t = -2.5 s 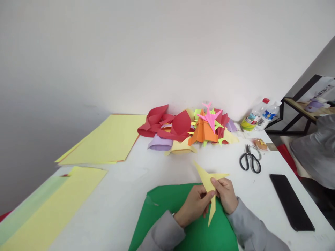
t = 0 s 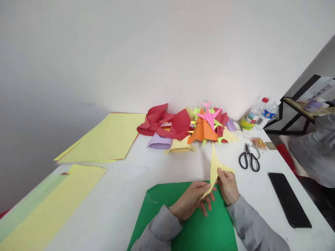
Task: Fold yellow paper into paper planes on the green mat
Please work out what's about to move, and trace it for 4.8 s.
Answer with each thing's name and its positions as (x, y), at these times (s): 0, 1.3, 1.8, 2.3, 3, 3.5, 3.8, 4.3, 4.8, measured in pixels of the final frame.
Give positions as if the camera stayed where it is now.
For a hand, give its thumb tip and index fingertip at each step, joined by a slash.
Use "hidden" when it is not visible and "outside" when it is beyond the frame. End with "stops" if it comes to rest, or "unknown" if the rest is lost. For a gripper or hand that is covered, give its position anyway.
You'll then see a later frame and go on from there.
yellow paper plane: (215, 169) (217, 168) (211, 173) (209, 175) (209, 177) stops
left hand: (213, 183)/(215, 193) (216, 188)/(209, 200) (215, 183)/(214, 195) (214, 185)/(211, 200) (216, 185)/(213, 200) (216, 187)/(211, 204) (217, 187)/(213, 206) (215, 187)/(210, 206) (213, 185)/(209, 204)
right hand: (218, 168)/(215, 182) (220, 168)/(218, 181) (214, 172)/(213, 188) (212, 173)/(215, 188) (211, 176)/(216, 190) (211, 176)/(216, 191) (217, 170)/(216, 192) (224, 165)/(215, 188) (225, 167)/(216, 189)

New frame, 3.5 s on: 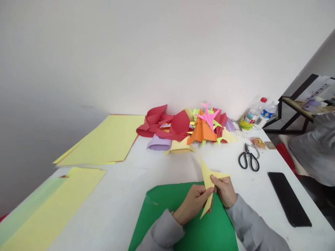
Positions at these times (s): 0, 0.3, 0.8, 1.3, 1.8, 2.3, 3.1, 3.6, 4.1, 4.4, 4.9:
yellow paper plane: (209, 178) (210, 179) (209, 179) (207, 178) (212, 174) (208, 178) (209, 177) (212, 174) (221, 167) (221, 168) (224, 166)
left hand: (216, 187)/(211, 205) (217, 187)/(213, 207) (215, 187)/(210, 206) (212, 185)/(209, 204) (214, 184)/(212, 202) (215, 187)/(213, 202) (216, 187)/(209, 206) (217, 190)/(210, 205) (214, 188)/(209, 194) (215, 186)/(212, 193) (211, 182)/(211, 190)
right hand: (211, 176)/(216, 191) (217, 170)/(216, 193) (224, 165)/(215, 188) (225, 167)/(216, 190) (214, 173)/(218, 190) (210, 178)/(212, 191) (210, 180)/(210, 190) (211, 176)/(218, 189) (220, 167)/(224, 181) (220, 168)/(223, 183) (222, 167)/(223, 180)

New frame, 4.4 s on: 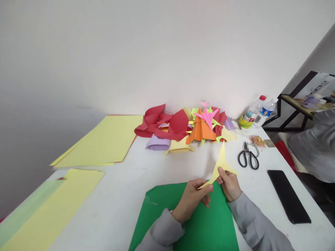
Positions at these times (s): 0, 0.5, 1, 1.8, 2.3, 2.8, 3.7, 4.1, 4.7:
yellow paper plane: (220, 167) (223, 165) (224, 165) (220, 166) (210, 177) (207, 182) (207, 194) (209, 196) (212, 192)
left hand: (214, 185)/(212, 192) (211, 182)/(211, 189) (206, 177)/(207, 190) (203, 176)/(208, 187) (214, 187)/(212, 196) (212, 186)/(215, 197) (208, 181)/(205, 200) (201, 175)/(193, 193) (192, 169)/(192, 181)
right hand: (220, 167)/(223, 182) (221, 166)/(222, 179) (221, 165)/(223, 177) (219, 168)/(221, 183) (209, 180)/(214, 189) (209, 181)/(211, 194) (204, 191)/(203, 202) (205, 195)/(206, 201) (208, 191)/(207, 194)

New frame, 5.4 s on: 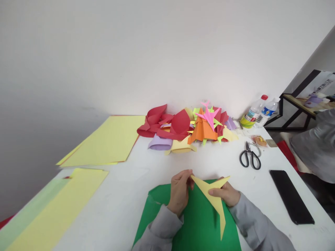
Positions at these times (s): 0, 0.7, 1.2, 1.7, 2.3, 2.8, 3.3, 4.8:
yellow paper plane: (212, 193) (214, 191) (212, 192) (212, 191) (204, 178) (200, 175) (198, 174) (187, 168)
left hand: (193, 170)/(193, 180) (194, 169)/(197, 175) (205, 177)/(204, 185) (208, 178)/(207, 190) (206, 178)/(206, 184) (206, 177)/(205, 182) (205, 178)/(204, 181) (196, 170)/(192, 172)
right hand: (209, 194)/(206, 195) (210, 190)/(204, 187) (208, 190)/(203, 197) (209, 186)/(204, 197) (207, 186)/(206, 195) (205, 187)/(205, 196) unknown

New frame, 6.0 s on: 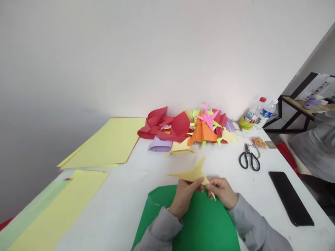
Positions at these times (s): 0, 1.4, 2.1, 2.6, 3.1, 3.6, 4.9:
yellow paper plane: (195, 174) (202, 173) (204, 178) (205, 188) (204, 186) stops
left hand: (205, 179)/(203, 181) (183, 164)/(193, 173) (203, 183)/(202, 174) (203, 186)/(205, 172) (202, 184)/(205, 178) (201, 186)/(207, 175) (204, 188)/(205, 196)
right hand: (206, 185)/(206, 192) (210, 180)/(209, 187) (212, 183)/(217, 191) (214, 185)/(213, 179) (209, 187)/(207, 183) (211, 184)/(211, 185) (209, 190)/(212, 189)

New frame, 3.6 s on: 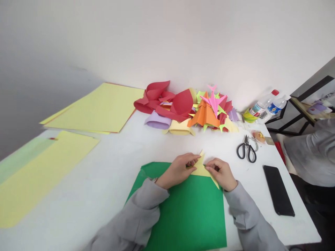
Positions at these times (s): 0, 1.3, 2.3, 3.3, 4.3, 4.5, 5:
yellow paper plane: (201, 169) (200, 167) (193, 161) (187, 154) (187, 153) (187, 153) (188, 156)
left hand: (195, 168)/(203, 159) (198, 170)/(198, 177) (205, 165)/(203, 177) (199, 157)/(196, 168) (197, 156)/(195, 167) (197, 155)/(195, 167) (200, 158)/(198, 170)
right hand: (205, 167)/(205, 168) (203, 173)/(206, 172) (210, 164)/(202, 166) (208, 168)/(204, 166) (210, 176)/(203, 164) (208, 177)/(203, 165) (207, 173)/(204, 166)

